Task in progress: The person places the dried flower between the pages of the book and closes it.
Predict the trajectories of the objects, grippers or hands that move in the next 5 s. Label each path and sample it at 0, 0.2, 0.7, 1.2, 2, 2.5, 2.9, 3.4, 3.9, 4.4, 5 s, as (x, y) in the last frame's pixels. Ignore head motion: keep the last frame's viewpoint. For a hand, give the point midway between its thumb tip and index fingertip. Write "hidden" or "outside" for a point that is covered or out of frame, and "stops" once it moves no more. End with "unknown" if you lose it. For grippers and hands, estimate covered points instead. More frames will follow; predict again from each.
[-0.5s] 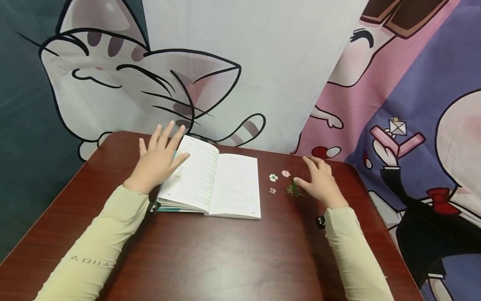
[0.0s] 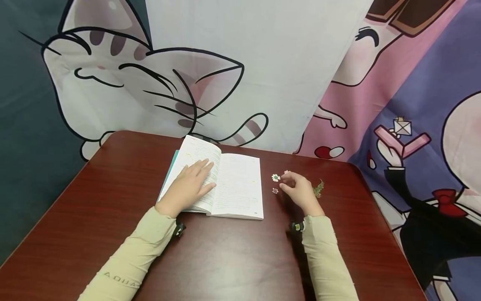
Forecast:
small mauve dried flower: (275, 191) (275, 191) (275, 191) (273, 190) (272, 188) (266, 179) (248, 173) (228, 169) (222, 172) (221, 173) (217, 170)
left hand: (212, 174) (213, 182) (212, 191) unknown
right hand: (282, 182) (276, 187) (276, 192) (275, 193) (275, 189) (268, 180) (249, 174) (230, 170) (225, 173) (226, 173) (234, 172)

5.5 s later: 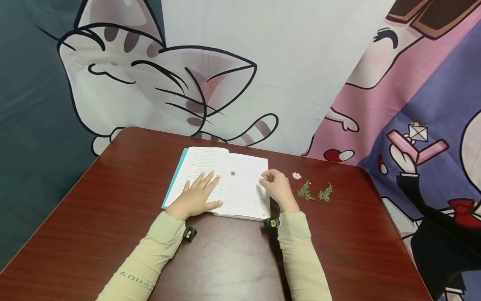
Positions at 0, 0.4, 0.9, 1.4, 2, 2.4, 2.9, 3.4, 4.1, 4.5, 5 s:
right hand: (261, 179) (257, 191) (249, 214) (254, 214) (254, 202) (266, 187) (267, 171) (237, 170) (223, 174) stops

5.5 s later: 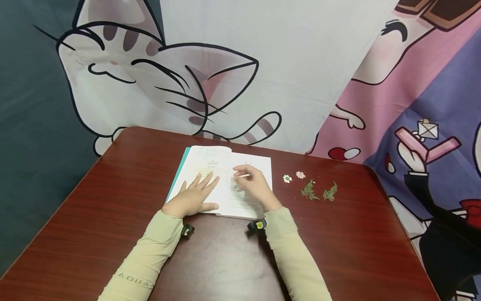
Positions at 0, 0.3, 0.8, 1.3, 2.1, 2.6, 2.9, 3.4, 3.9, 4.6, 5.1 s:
white dried daisy: (287, 178) (287, 178) (287, 178) (285, 178) (285, 178) (282, 178) (281, 176) (278, 171) (268, 170) (239, 173) (232, 178)
right hand: (234, 174) (257, 170) (288, 173) (288, 177) (288, 181) (286, 180) (284, 177) (279, 173) (267, 169) (239, 175) (232, 179)

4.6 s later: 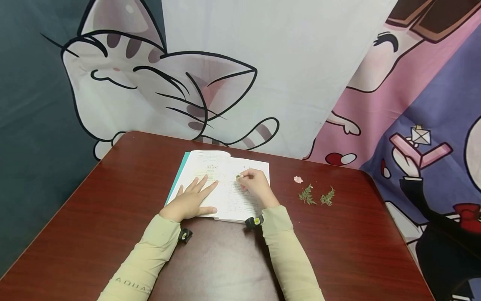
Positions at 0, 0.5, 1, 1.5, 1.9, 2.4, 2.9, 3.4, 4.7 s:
right hand: (238, 179) (231, 183) (234, 181) (251, 175) (264, 178) (266, 182) (269, 178) (269, 175) (224, 184)

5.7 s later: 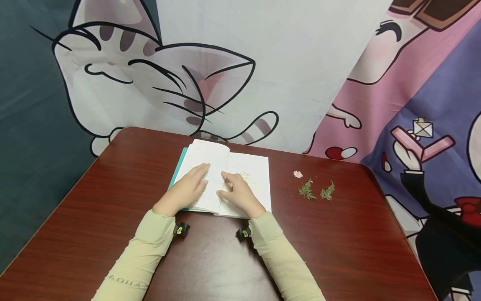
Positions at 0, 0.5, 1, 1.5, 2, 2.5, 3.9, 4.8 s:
light pink dried flower: (298, 174) (298, 174) (298, 174) (298, 174) (298, 174) (298, 174) (293, 172) (265, 170)
left hand: (206, 172) (211, 186) unknown
right hand: (218, 182) (220, 182) (227, 179) (256, 167) (285, 165) (298, 172) (296, 175) (264, 173)

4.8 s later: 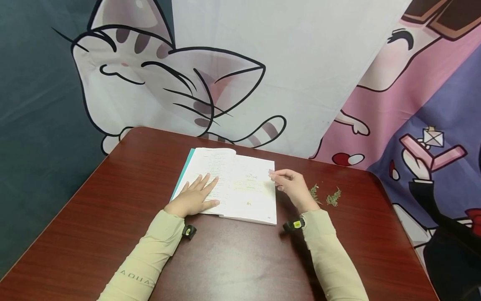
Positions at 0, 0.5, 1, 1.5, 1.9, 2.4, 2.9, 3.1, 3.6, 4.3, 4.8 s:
light pink dried flower: (272, 173) (254, 172) (240, 173) (237, 178) stops
right hand: (271, 176) (254, 175) (239, 176) (238, 178) (240, 179) (247, 178) (258, 181) (257, 191) (253, 214) (259, 211) (263, 200)

